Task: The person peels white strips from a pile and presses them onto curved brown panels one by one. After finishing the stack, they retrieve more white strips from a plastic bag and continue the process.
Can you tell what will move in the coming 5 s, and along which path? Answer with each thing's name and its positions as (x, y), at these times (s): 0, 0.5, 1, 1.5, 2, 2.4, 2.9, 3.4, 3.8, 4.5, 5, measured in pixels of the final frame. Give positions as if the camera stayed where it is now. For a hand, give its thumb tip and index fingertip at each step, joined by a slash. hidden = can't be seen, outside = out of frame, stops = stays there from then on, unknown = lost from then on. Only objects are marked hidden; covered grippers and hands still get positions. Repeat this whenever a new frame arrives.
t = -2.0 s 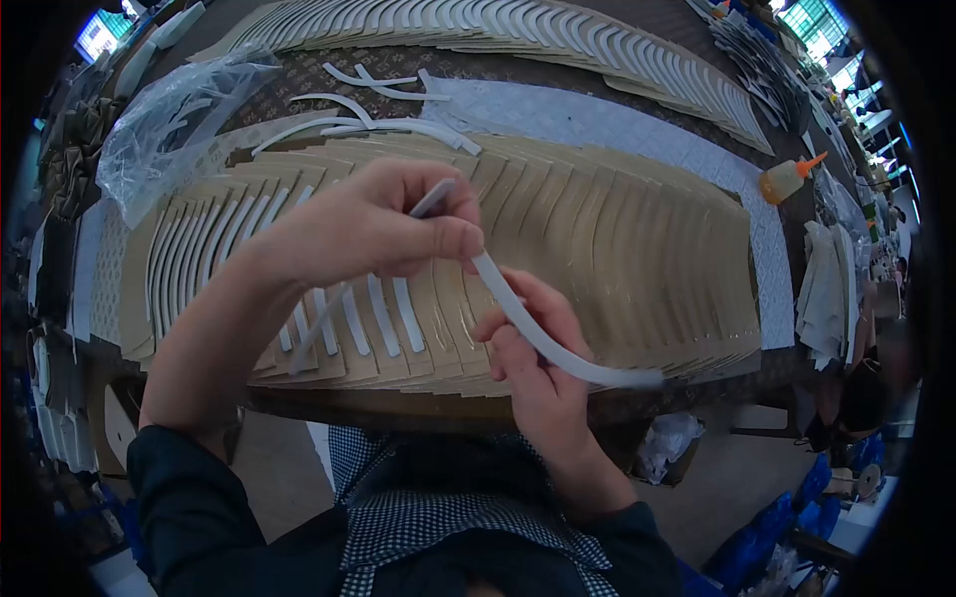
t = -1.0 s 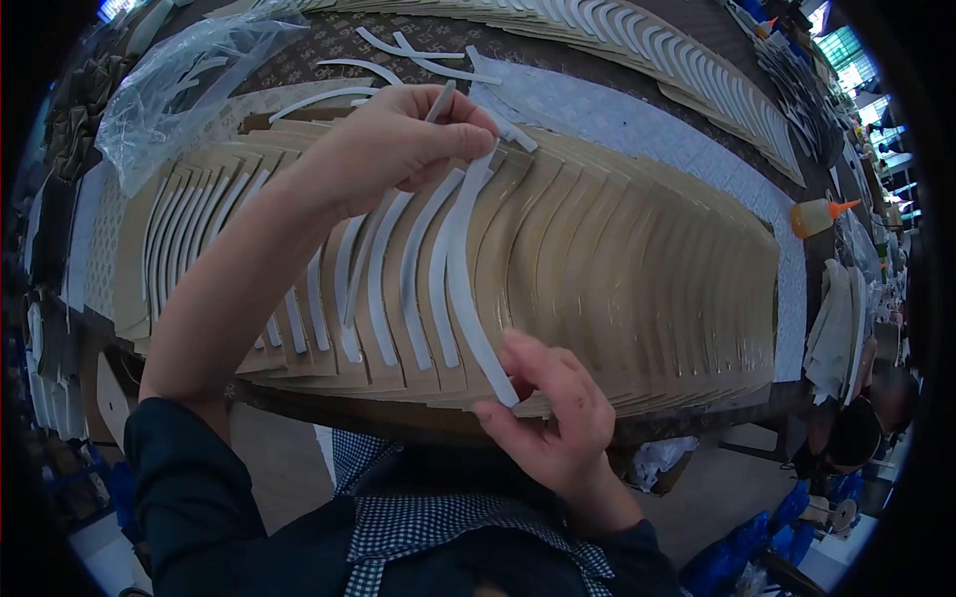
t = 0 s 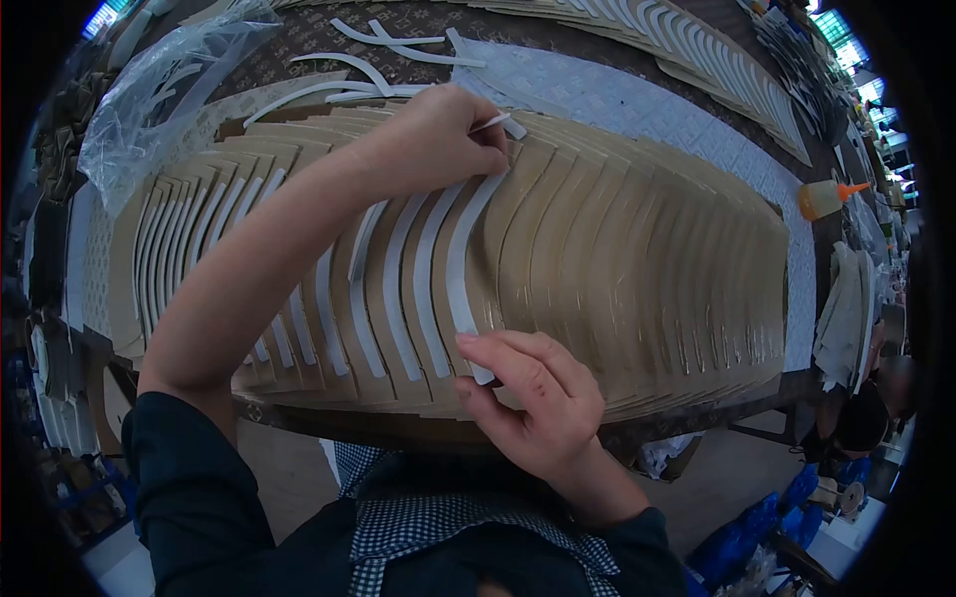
curved white strip: (363, 243) (360, 249) (361, 250) (359, 257) (448, 337) (560, 388) (586, 372) (529, 397) (587, 355) (503, 310) (500, 269)
curved white strip: (487, 124) (495, 127) (499, 127) (505, 124) (532, 172) (560, 227) (598, 319) (556, 317) (360, 177) (454, 129) (527, 131)
left hand: (496, 163)/(489, 156) (497, 162)/(485, 153) (498, 162)/(487, 151) (502, 161)/(486, 142) (526, 58)/(599, 164) (644, 247)/(632, 310) (584, 363)/(597, 287) (553, 369)/(544, 369) (382, 140)/(415, 146) (510, 157)/(507, 156) (528, 161)/(521, 156)
right hand: (461, 376)/(467, 342) (469, 376)/(469, 348) (469, 376)/(464, 351) (466, 389)/(463, 360) (477, 397)/(491, 358) (517, 395)/(510, 392) (554, 372)/(531, 360) (622, 363)/(618, 327) (725, 361)/(689, 343) (517, 389)/(543, 370) (494, 350)/(520, 314)

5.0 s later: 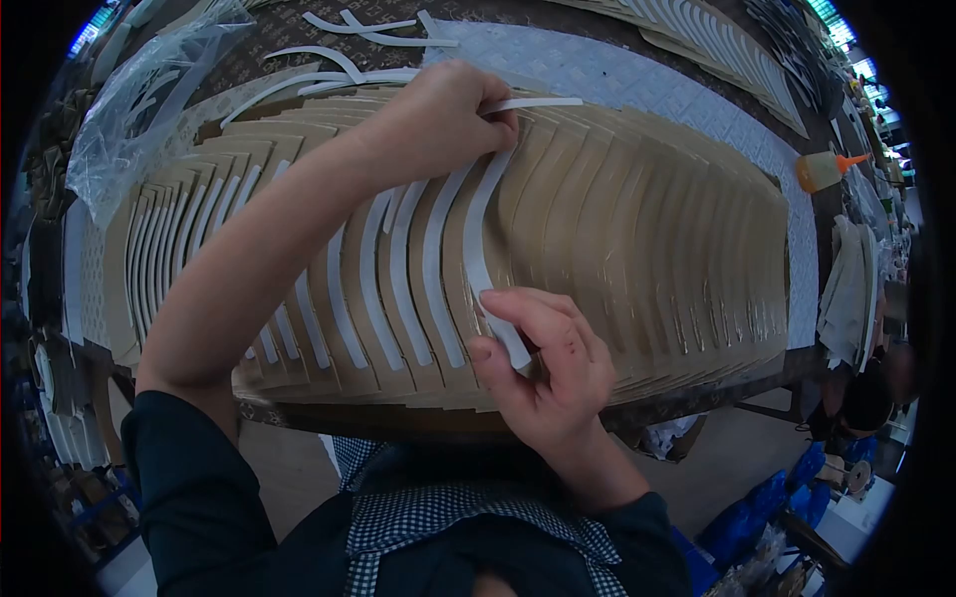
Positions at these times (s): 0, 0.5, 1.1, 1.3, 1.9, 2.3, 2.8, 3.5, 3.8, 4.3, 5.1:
curved white strip: (500, 106) (508, 109) (507, 111) (507, 111) (507, 112) (506, 111) (509, 112) (509, 322) (552, 314) (512, 299) (500, 241)
left hand: (503, 137)/(497, 132) (510, 132)/(501, 121) (516, 131)/(500, 115) (515, 132)/(500, 116) (515, 133)/(499, 117) (514, 131)/(499, 116) (516, 131)/(501, 119) (631, 315)/(592, 364) (499, 161)/(504, 250) (461, 129)/(463, 137) (534, 138)/(527, 132)
right hand: (470, 336)/(492, 297) (474, 348)/(485, 308) (479, 345)/(478, 318) (483, 350)/(480, 321) (488, 350)/(478, 320) (486, 357)/(481, 323) (493, 386)/(495, 350) (640, 336)/(641, 265) (685, 325)/(650, 307) (560, 377)/(578, 357) (496, 338)/(518, 295)

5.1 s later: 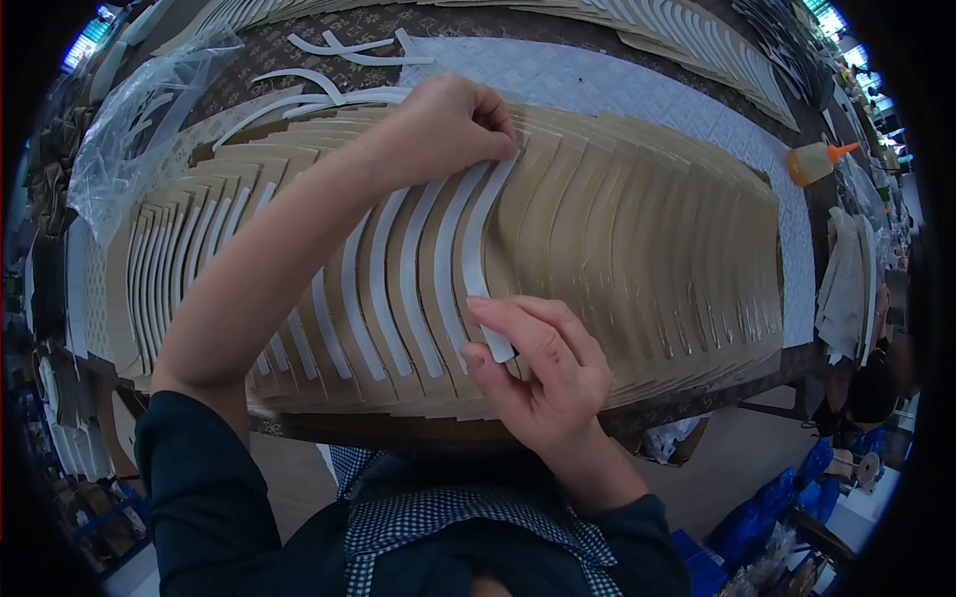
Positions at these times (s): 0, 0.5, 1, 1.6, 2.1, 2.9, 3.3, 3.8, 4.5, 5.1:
curved white strip: hidden hidden hidden hidden hidden (388, 95) (382, 82) (461, 137) (529, 361) (507, 300)
curved white strip: hidden hidden hidden hidden hidden (388, 95) (382, 82) (461, 137) (478, 219) (465, 117)
curved white strip: hidden hidden hidden hidden hidden (388, 95) (382, 82) (519, 140) (478, 219) (465, 117)
left hand: (506, 150)/(500, 145) (504, 149)/(498, 143) (503, 146)/(496, 138) (503, 147)/(496, 139) (400, 78)/(394, 74) (383, 92)/(383, 85) (378, 80)/(370, 68) (473, 163)/(469, 161) (581, 282)/(565, 244) (534, 159)/(518, 156)
right hand: (465, 348)/(482, 306) (490, 347)/(502, 316) (499, 349)/(496, 328) (498, 362)/(497, 336) (523, 408)/(535, 402) (509, 427)/(517, 415) (508, 427)/(517, 416) (559, 388)/(562, 341) (513, 381)/(496, 390) (522, 386)/(544, 375)

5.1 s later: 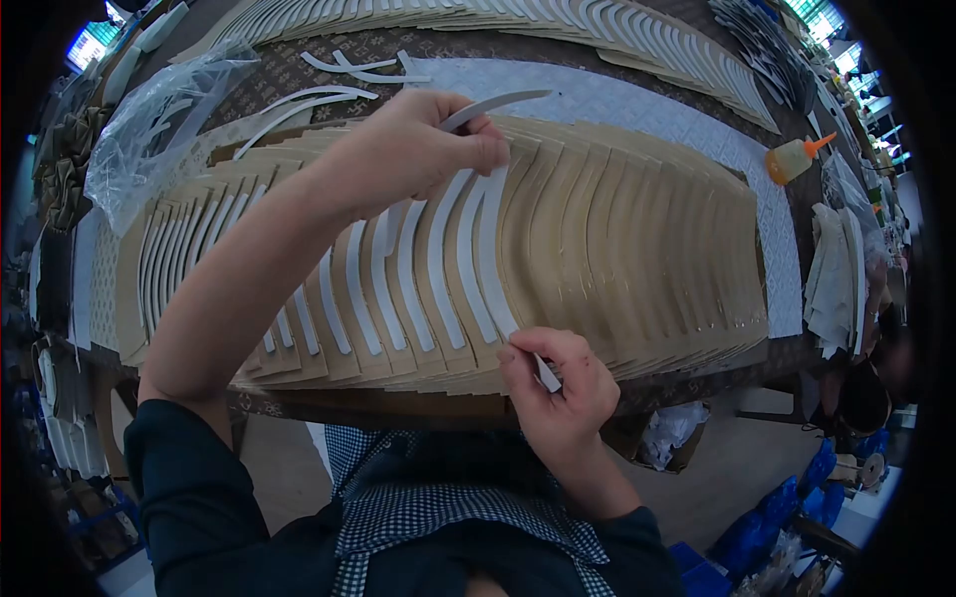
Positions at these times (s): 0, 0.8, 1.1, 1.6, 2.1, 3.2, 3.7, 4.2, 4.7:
curved white strip: (487, 269) (497, 243) (498, 245) stops
curved white strip: (453, 121) (505, 121) (508, 123) (511, 125) (513, 125) (481, 93) (436, 250) (486, 325) (490, 326)
curved white strip: (453, 121) (505, 121) (508, 123) (511, 125) (513, 125) (481, 93) (436, 250) (486, 325) (490, 326)
left hand: (508, 153)/(496, 153) (519, 153)/(510, 151) (519, 152)/(511, 150) (518, 149)/(511, 145) (518, 150)/(511, 145) (517, 101)/(485, 125) (460, 271)/(458, 263) (481, 336)/(498, 318) (484, 335)/(507, 311)
right hand: (504, 350)/(522, 334) (506, 300)/(519, 268) (509, 302)/(526, 272) (518, 329)/(510, 299) (515, 333)/(507, 308) (525, 359)/(524, 342) (521, 365)/(519, 338) (524, 358)/(521, 336) (526, 356)/(523, 336)

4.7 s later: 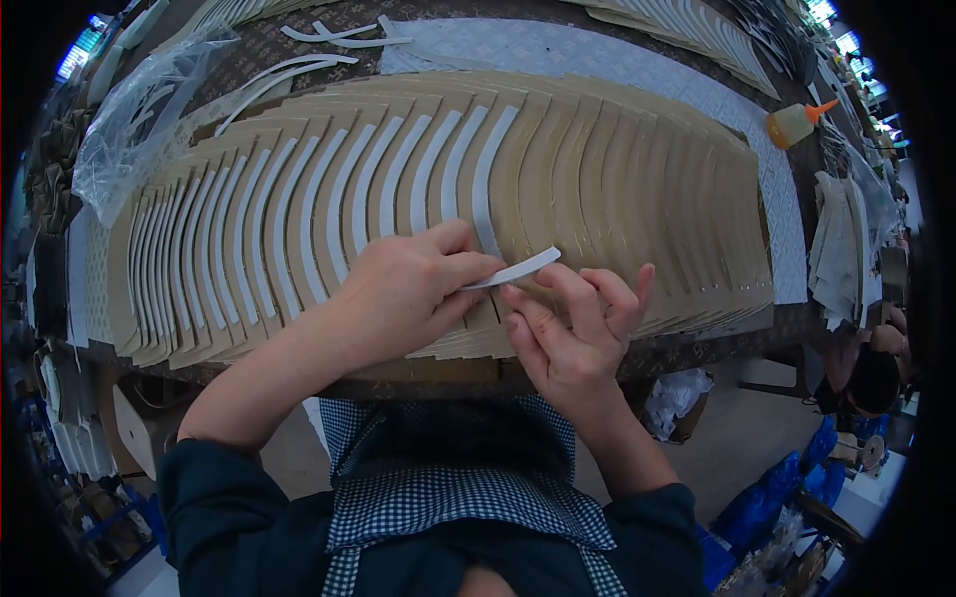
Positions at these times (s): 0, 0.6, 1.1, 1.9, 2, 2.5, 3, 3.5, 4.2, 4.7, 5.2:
curved white strip: (478, 284) (468, 219) (483, 249) (486, 212) (492, 204) (517, 185) (515, 190) (516, 196) stops
curved white strip: (478, 284) (468, 221) (478, 259) (457, 76) (474, 68) (516, 66) (532, 83) (531, 88) (531, 90) (531, 90) (526, 23)
left hand: (472, 294)/(496, 268) (473, 207)/(526, 254) (537, 277)/(552, 223) (521, 102)/(518, 92) (534, 95)/(526, 85) (538, 95)/(528, 95) (535, 109)/(529, 104) (536, 106)/(527, 102) (536, 104)/(528, 96) (539, 102)/(527, 93) (561, 19)/(557, 50)
right hand: (519, 316)/(515, 294) (510, 357)/(510, 327) (472, 339)/(472, 334) (498, 322)/(500, 322) (512, 308)/(514, 299) (524, 261)/(546, 224) (520, 260)/(541, 223) (542, 277)/(555, 247) (542, 292)/(539, 264) (539, 301)/(537, 269) (566, 317)/(573, 279)

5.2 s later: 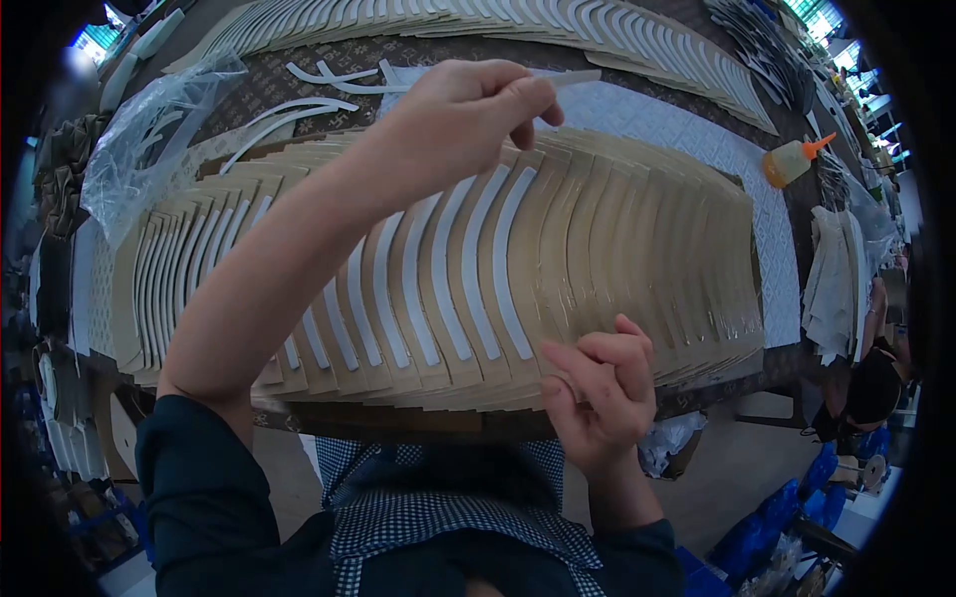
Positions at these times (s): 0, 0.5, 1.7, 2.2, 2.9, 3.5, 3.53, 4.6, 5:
curved white strip: (515, 90) (539, 235) (540, 251) (536, 253) (533, 262) stops
small bunch of curved white strips: (273, 124) (273, 124) (273, 124) (273, 124) (273, 124) (273, 124) (273, 124) (306, 112) (295, 103)
left hand: (549, 87)/(546, 114) (590, 155)/(612, 133) (558, 162)/(550, 159) (556, 164)/(546, 158) (558, 163)/(550, 156) (551, 170)/(545, 165) (551, 170)/(544, 165) (302, 117)/(311, 108) (304, 95)/(305, 91)
right hand: (544, 380)/(551, 346) (547, 359)/(557, 323) (537, 347)/(567, 318) (545, 344)/(565, 319) (549, 355)/(554, 331) (554, 357)/(556, 334) (554, 357)/(556, 334) (560, 391)/(557, 394) (551, 383)/(557, 388)

